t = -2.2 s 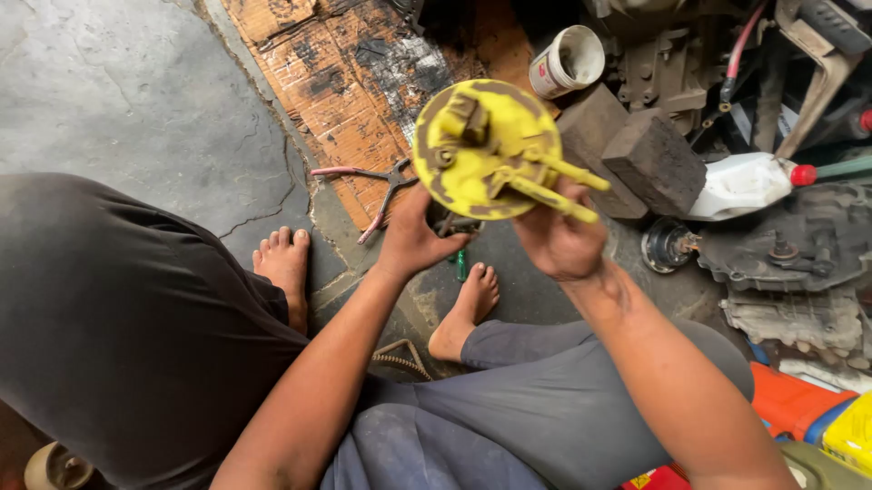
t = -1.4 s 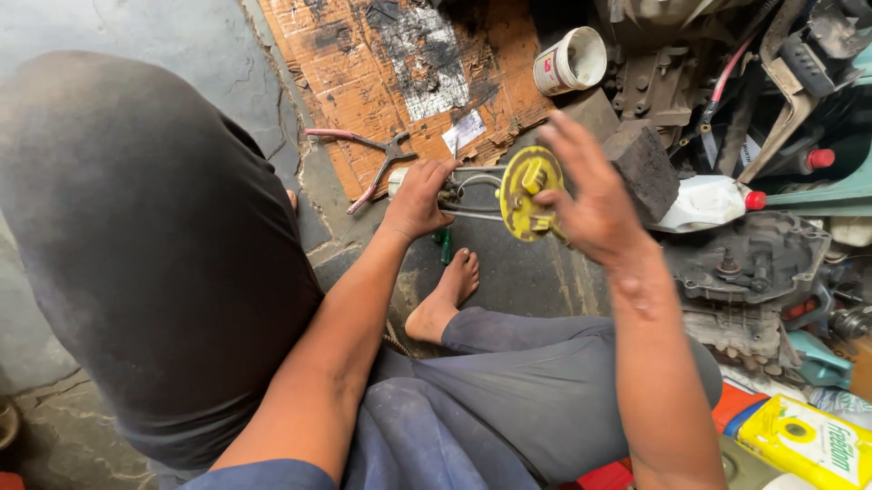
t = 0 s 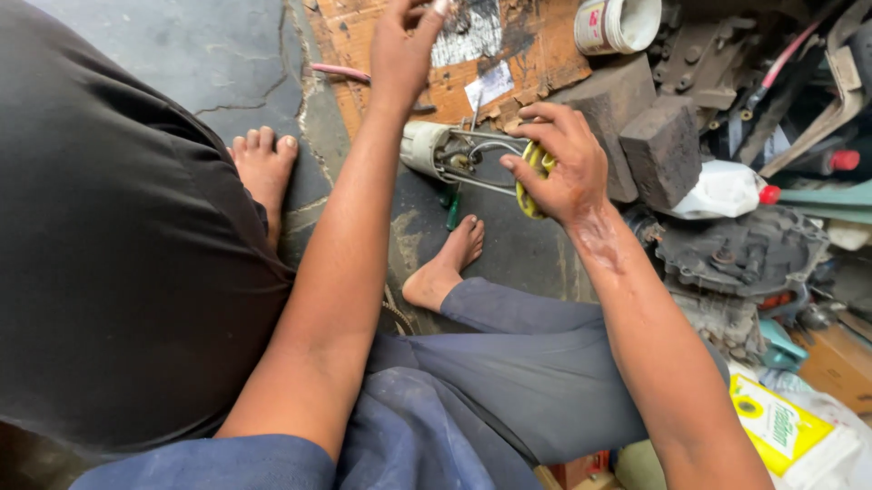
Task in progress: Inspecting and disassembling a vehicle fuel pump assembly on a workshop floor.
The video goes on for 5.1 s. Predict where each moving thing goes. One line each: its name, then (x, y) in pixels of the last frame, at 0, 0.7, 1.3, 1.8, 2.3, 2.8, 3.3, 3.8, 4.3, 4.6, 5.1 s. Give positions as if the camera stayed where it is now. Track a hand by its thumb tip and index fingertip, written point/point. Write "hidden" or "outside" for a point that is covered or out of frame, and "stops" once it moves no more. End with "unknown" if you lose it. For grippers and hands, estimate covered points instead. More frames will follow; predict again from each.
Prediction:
fuel pump assembly with yellow flange: (474, 159) (477, 162) (476, 165) (475, 159) (475, 151) (475, 151) (481, 148) (480, 146) (483, 143) (485, 140) (499, 139)
left hand: (442, 5)/outside (414, 140)/(396, 159) (422, 140)/(404, 153) (421, 133)/(409, 150) (415, 131)/(406, 140) (411, 130)/(404, 141) (415, 127)/(411, 138) (415, 126)/(408, 141) (416, 127)/(403, 133) (417, 126)/(401, 130) (421, 131)/(401, 131)
right hand: (503, 163)/(518, 133) (503, 160)/(525, 119) (495, 172)/(515, 148) (493, 165)/(513, 143) (506, 146)/(516, 127) (544, 147)/(538, 104) (543, 136)/(540, 100) (545, 131)/(538, 98) (557, 121)/(545, 101) (560, 118)/(543, 106) (579, 106)/(564, 97)

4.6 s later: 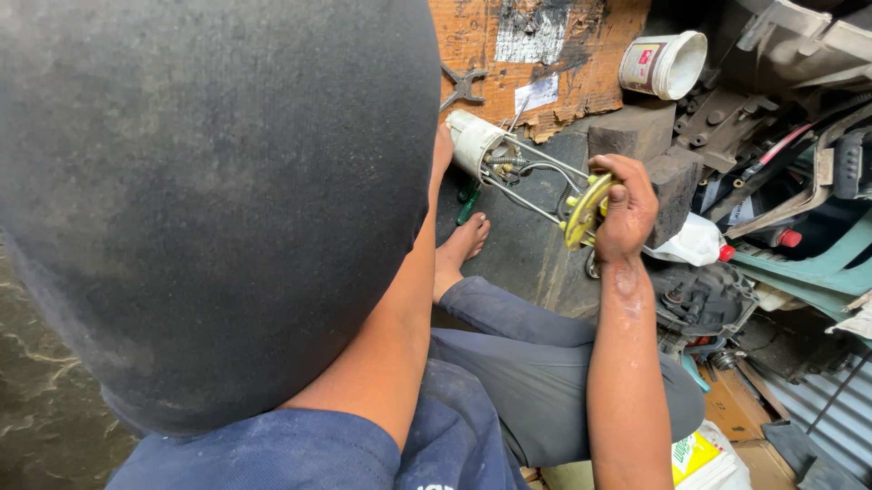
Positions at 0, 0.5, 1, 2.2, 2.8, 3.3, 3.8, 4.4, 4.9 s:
fuel pump assembly with yellow flange: (520, 169) (532, 172) (537, 185) (702, 249) (776, 423) (587, 328) (572, 310) (584, 304) (633, 305)
left hand: (445, 127)/(426, 125) (446, 133)/(424, 125) (445, 153)/(433, 157) (601, 77)/(609, 64) (814, 345)/(739, 188) (520, 190)/(498, 170) (503, 204)/(496, 189) (537, 188)/(511, 173) (568, 178)/(510, 146)
right hand: (621, 184)/(597, 162) (642, 179)/(618, 158) (665, 179)/(642, 164) outside/(821, 289) outside/(791, 389) (665, 364)/(646, 324) (660, 327)/(631, 300) (664, 320)/(638, 294) (735, 332)/(697, 301)

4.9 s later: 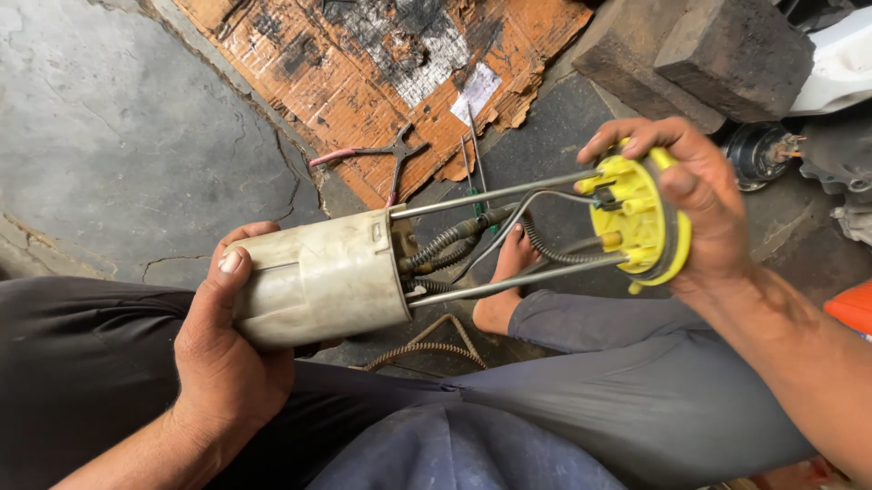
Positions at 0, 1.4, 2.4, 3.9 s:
fuel pump assembly with yellow flange: (456, 253) (499, 273) (449, 273) (439, 285)
left hand: (229, 255)/(268, 232) (199, 290)/(232, 222) (249, 281)/(272, 237) (259, 291)/(276, 251)
right hand: (670, 172)/(631, 160) (766, 272)/(696, 221) (638, 209)/(598, 190) (624, 212)/(579, 200)

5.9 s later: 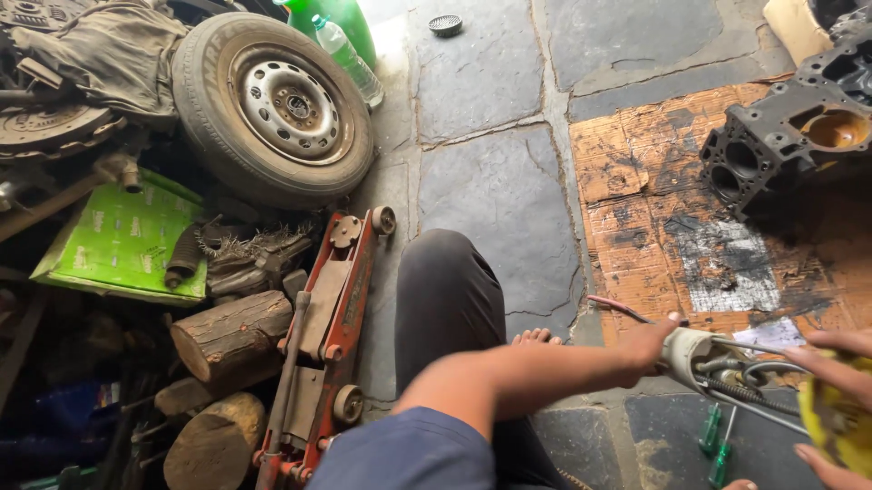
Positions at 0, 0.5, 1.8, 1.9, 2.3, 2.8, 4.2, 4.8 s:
fuel pump assembly with yellow flange: (770, 381) (712, 368) (767, 326) (767, 325) (768, 327) (773, 325) (785, 318) (790, 313)
left hand: (674, 316)/(684, 343) (661, 354)/(665, 350) (695, 352)/(691, 330) (700, 355)/(697, 334) (707, 356)/(704, 335) (720, 375)/(731, 339) (720, 385)/(734, 332) (737, 369)/(741, 320)
right hand: (798, 441)/(790, 347) (737, 403)/(714, 328) (784, 358)/(829, 271) (792, 357)/(836, 271) (806, 356)/(848, 273) (817, 355)/(854, 273) (823, 340)/outside (842, 336)/outside

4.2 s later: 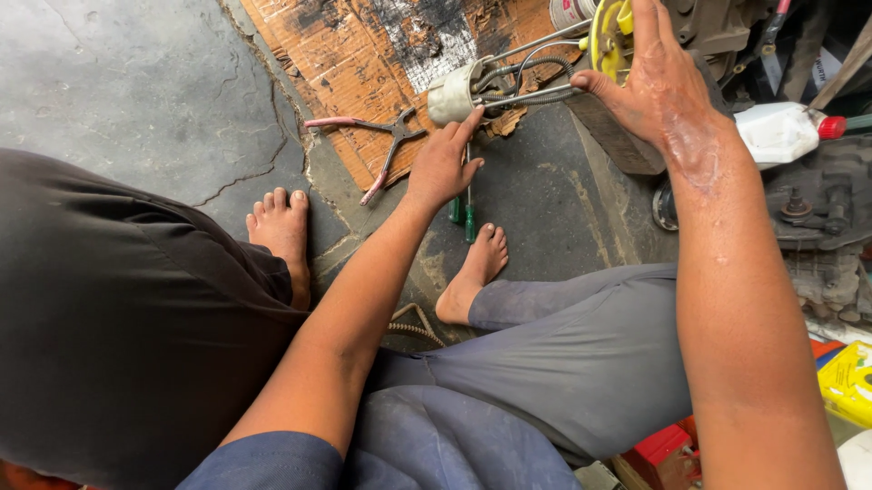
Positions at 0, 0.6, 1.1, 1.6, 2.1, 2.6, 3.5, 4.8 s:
fuel pump assembly with yellow flange: (525, 73) (529, 67) (528, 82) (456, 59) (422, 51) (431, 55) (367, 43) (391, 59)
left hand: (480, 165)/(479, 105) (491, 145)/(486, 90) (513, 111)/(496, 44) (475, 68)/(443, 42) (437, 50)/(410, 14) (435, 45)/(412, 14) (384, 24)/(380, 17) (510, 169)/(459, 61)
right hand: (568, 93)/outside (582, 82)/(637, 3) (555, 94)/(586, 41) (624, 114)/(634, 77) (764, 364)/(667, 372) outside/(681, 480) (576, 172)/(584, 115) (524, 224)/(566, 81)

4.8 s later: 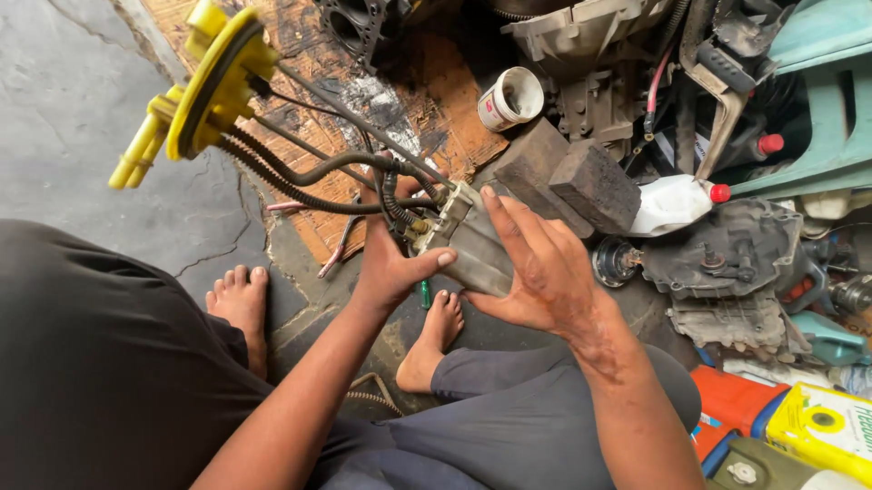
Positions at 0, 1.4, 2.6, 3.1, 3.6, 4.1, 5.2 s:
fuel pump assembly with yellow flange: (347, 170) (318, 132) (310, 155) (324, 158) (320, 165) (326, 161) (464, 166)
left hand: (451, 255)/(405, 169) (386, 236)/(380, 95) (363, 181)/(373, 140) (365, 184)/(386, 143) (357, 196)/(373, 158) (363, 195)/(373, 152) (470, 273)/(457, 209)
right hand: (468, 301)/(488, 188) (493, 333)/(470, 209) (435, 298)/(427, 176) (435, 301)/(439, 185) (439, 300)/(458, 187) (439, 304)/(458, 191) (436, 303)/(427, 235)

